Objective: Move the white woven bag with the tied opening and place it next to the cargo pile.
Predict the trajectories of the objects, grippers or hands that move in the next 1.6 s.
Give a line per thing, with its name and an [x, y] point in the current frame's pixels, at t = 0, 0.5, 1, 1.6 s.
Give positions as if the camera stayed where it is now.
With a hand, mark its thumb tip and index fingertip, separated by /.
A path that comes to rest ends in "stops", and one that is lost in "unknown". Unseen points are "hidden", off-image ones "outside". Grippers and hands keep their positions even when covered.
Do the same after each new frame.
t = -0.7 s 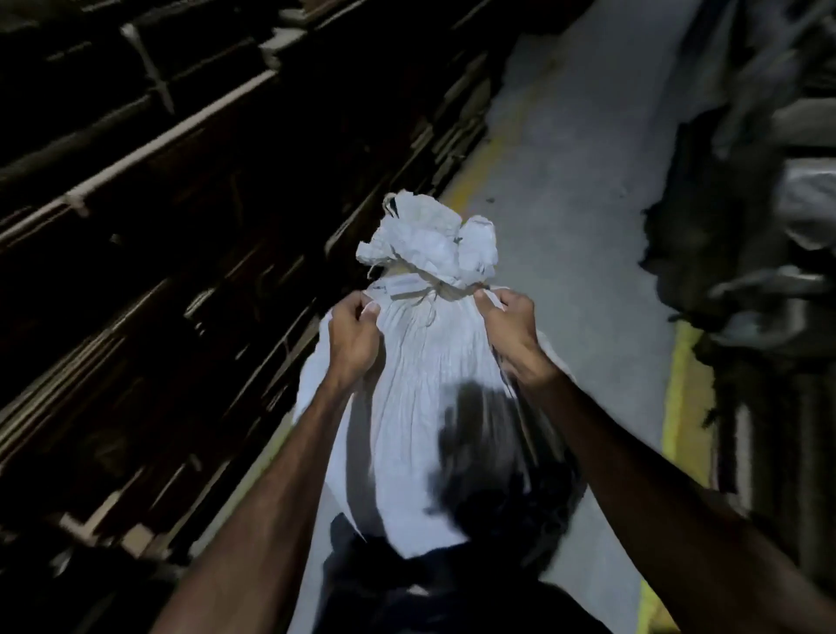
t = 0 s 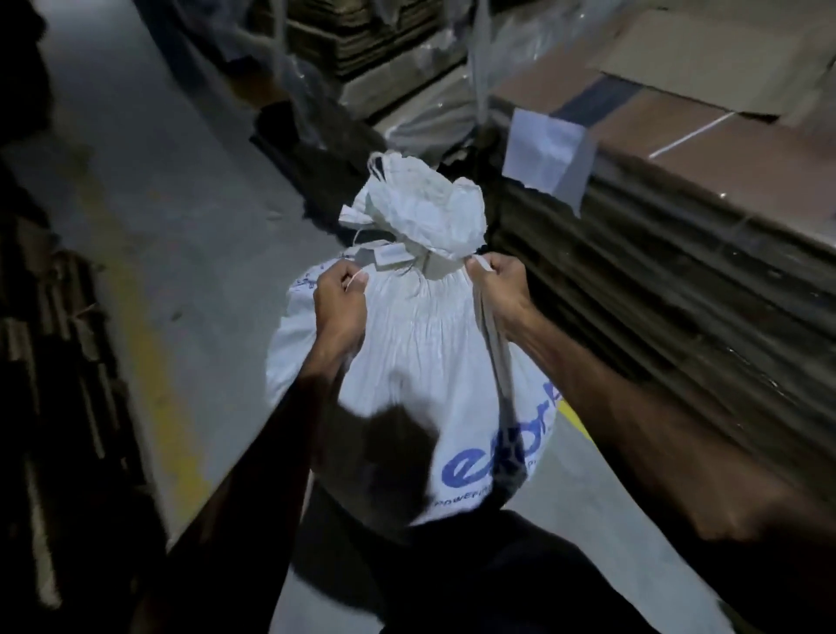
white woven bag with tied opening: [418, 358] [457, 290] [455, 282] [437, 294]
left hand: [360, 281]/[361, 287] [418, 226]/[417, 230] [450, 234]/[444, 234] [425, 265]/[423, 270]
right hand: [470, 261]/[482, 277] [507, 238]/[509, 250] [512, 259]/[507, 270] [482, 305]/[479, 305]

